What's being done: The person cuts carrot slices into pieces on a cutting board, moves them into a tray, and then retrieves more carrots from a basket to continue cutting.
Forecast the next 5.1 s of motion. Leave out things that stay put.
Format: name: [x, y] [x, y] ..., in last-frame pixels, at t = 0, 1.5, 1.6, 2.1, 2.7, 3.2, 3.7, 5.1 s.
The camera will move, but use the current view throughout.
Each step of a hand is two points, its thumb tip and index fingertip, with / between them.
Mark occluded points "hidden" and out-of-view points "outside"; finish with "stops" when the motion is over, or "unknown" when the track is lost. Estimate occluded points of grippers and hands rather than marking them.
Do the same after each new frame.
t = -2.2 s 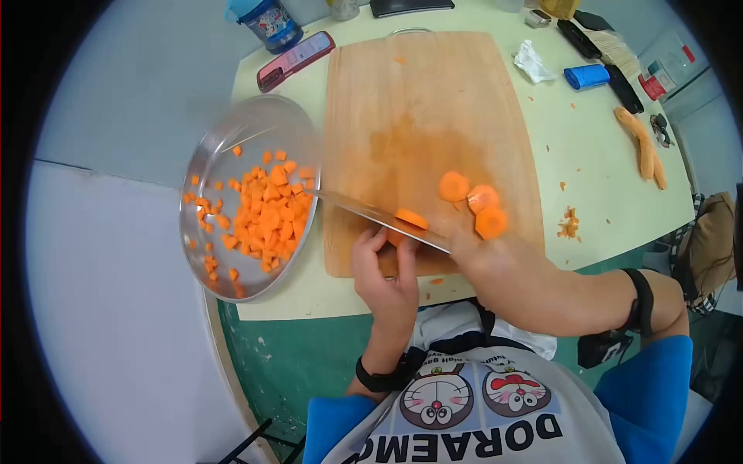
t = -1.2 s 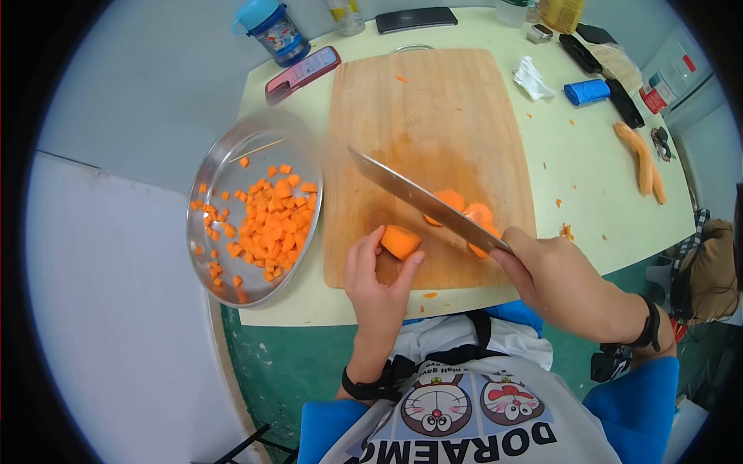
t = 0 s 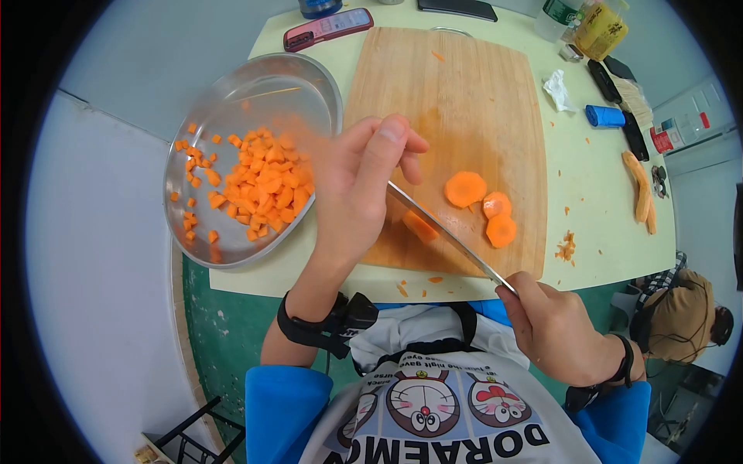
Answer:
steel cleaver with black handle: [457, 241] [431, 221] [435, 218] [437, 217] [436, 219] [463, 176] [562, 156] [448, 222]
thick carrot end piece: [420, 226] [420, 226] [420, 226] [420, 226] [420, 226] [382, 237] [403, 217] [408, 226]
left hand: [393, 122]/[418, 151] [367, 128]/[386, 172] [367, 126]/[382, 168] [372, 124]/[377, 169] [364, 121]/[377, 157] [395, 252]/[376, 217] [394, 209]/[393, 197] [353, 176]/[349, 164]
right hand: [501, 303]/[516, 298] [507, 297]/[505, 276] [508, 296]/[504, 278] [486, 281]/[502, 273] [496, 284]/[491, 264] [514, 241]/[522, 245] [591, 225]/[593, 235] [494, 285]/[511, 285]

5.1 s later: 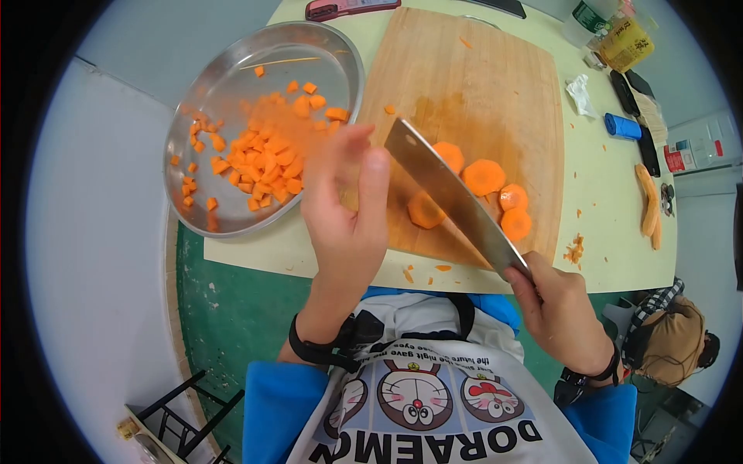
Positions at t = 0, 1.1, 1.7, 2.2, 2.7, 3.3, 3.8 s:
steel cleaver with black handle: [467, 209] [464, 197] [526, 166] [520, 172] [514, 178] [503, 188] hidden
thick carrot end piece: [426, 209] [426, 209] [416, 196] [402, 193] [414, 200] [396, 204] [406, 202]
left hand: [377, 147]/[372, 134] [381, 121]/[390, 129] [405, 190]/[407, 172] [390, 184]/[403, 172] [425, 212]/[402, 190] [397, 213]/[391, 192] [399, 201]/[395, 181]
right hand: [508, 279]/[525, 281] [515, 269]/[527, 267] [560, 251]/[565, 253] unknown

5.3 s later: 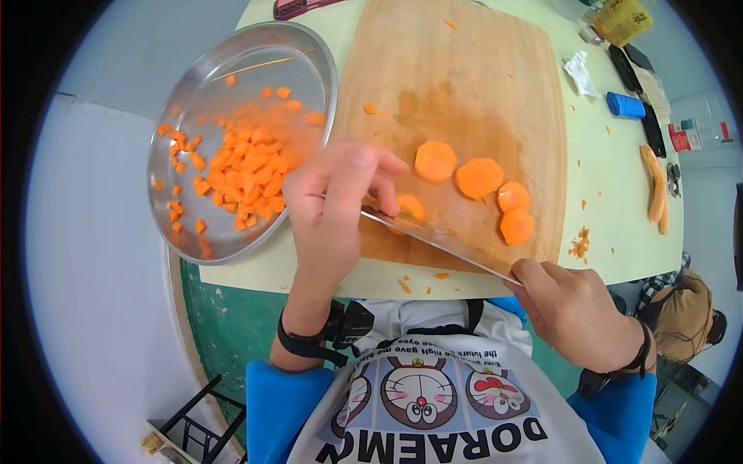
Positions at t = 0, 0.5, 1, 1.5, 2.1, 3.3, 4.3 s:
steel cleaver with black handle: [439, 240] [436, 236] [433, 230] [439, 223] [559, 197] [496, 205] [427, 236]
left hand: [359, 146]/[395, 169] [355, 151]/[395, 163] [354, 158]/[394, 161] [332, 147]/[358, 134] [412, 229]/[405, 191] [407, 234]/[384, 189] [351, 155]/[387, 148]
right hand: [528, 297]/[531, 284] [535, 292]/[531, 279] [535, 286]/[531, 272] [534, 278]/[538, 264] [596, 285]/[599, 288] [547, 291]/[560, 290] [497, 300]/[521, 299]

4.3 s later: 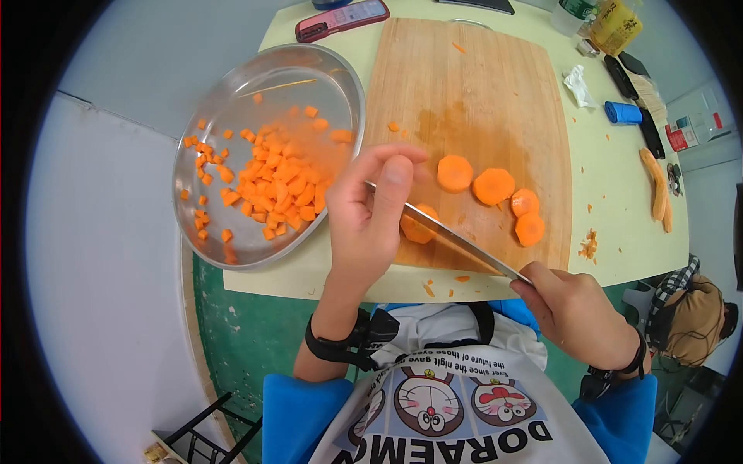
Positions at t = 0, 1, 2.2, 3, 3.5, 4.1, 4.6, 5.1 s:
steel cleaver with black handle: [450, 237] [453, 234] [450, 235] [518, 180] [568, 73] [551, 87] [559, 85] [557, 83]
thick carrot end piece: [419, 224] [419, 224] [419, 224] [419, 224] [435, 221] [428, 207] [408, 212] [394, 215]
left hand: [391, 158]/[416, 156] [394, 166]/[396, 198] [386, 165]/[387, 191] [394, 225]/[371, 186] [440, 221]/[440, 199] [404, 194]/[436, 171] [399, 201]/[410, 178] [368, 191]/[396, 184]
right hand: [516, 292]/[537, 290] [518, 294]/[531, 288] [523, 292]/[522, 279] [575, 253]/[575, 255] [595, 107]/[580, 114] [583, 117]/[563, 120] [587, 115]/[570, 118] [588, 114]/[573, 118]

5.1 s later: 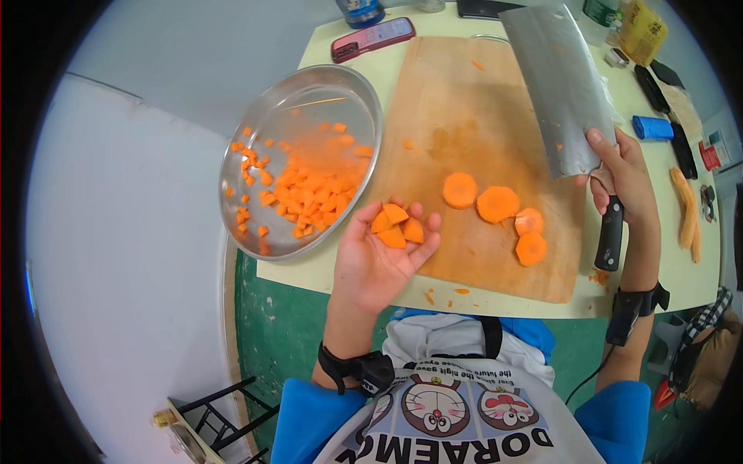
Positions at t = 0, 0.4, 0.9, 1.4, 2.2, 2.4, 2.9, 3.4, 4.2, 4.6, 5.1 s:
steel cleaver with black handle: [561, 97] [567, 93] [573, 90] [571, 95] [497, 235] [503, 234] [498, 238] [486, 257] [480, 266] [482, 272] [467, 268]
thick carrot end piece: [396, 226] [278, 192] hidden hidden hidden hidden hidden hidden hidden hidden hidden
round carrot slice: [460, 190] [460, 190] [460, 190] [460, 193] [450, 252] [446, 253] [442, 247] [448, 248] stops
left hand: [371, 203]/[395, 198] [252, 178]/[273, 162] [258, 155]/[277, 140] [453, 218]/[445, 179] [456, 272]/[421, 250] [454, 274]/[421, 244] [457, 271]/[426, 238] [450, 268]/[437, 259] [419, 272]/[402, 263] [404, 205]/[425, 193] [404, 207]/[438, 209]
right hand: [592, 128]/[581, 133] [597, 126]/[587, 136] [601, 127]/[589, 134] [599, 130]/[587, 134] [555, 295]/[568, 291] [557, 302]/[568, 296] [545, 308]/[557, 303] [532, 322]/[546, 323] [534, 317]/[546, 313] [536, 323]/[543, 319] [549, 327]/[546, 313]

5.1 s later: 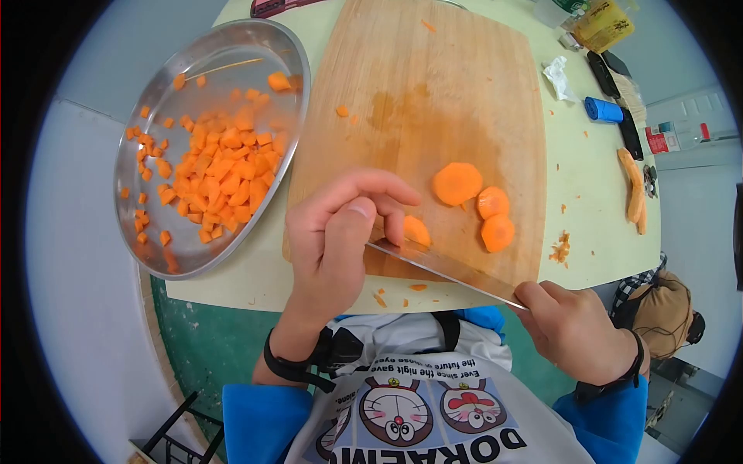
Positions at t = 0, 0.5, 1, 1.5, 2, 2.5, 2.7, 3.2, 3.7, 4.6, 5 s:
steel cleaver with black handle: [443, 269] [443, 253] [442, 250] [493, 195] [568, 190] [514, 197] [484, 218] [429, 240] [420, 247] [416, 245] [411, 238]
round carrot slice: [411, 235] [411, 235] [411, 235] [411, 235] [396, 225] [389, 222] stops
left hand: [360, 197]/[407, 197] [357, 180]/[406, 175] [358, 186]/[397, 170] [297, 228]/[280, 176] [415, 250]/[398, 201] [401, 246]/[372, 204] [391, 244]/[349, 199] [330, 159]/[377, 145] [310, 159]/[370, 159] [316, 156]/[351, 200] [317, 166]/[344, 201]
right hand: [531, 318]/[530, 305] [523, 301]/[535, 291] [517, 297]/[536, 287] [573, 295]/[587, 291] [600, 285]/[601, 280] [565, 278]/[574, 280] [543, 291]/[556, 290] [496, 300]/[519, 299] [493, 302]/[511, 298] [514, 307]/[510, 289] [503, 299]/[511, 287]

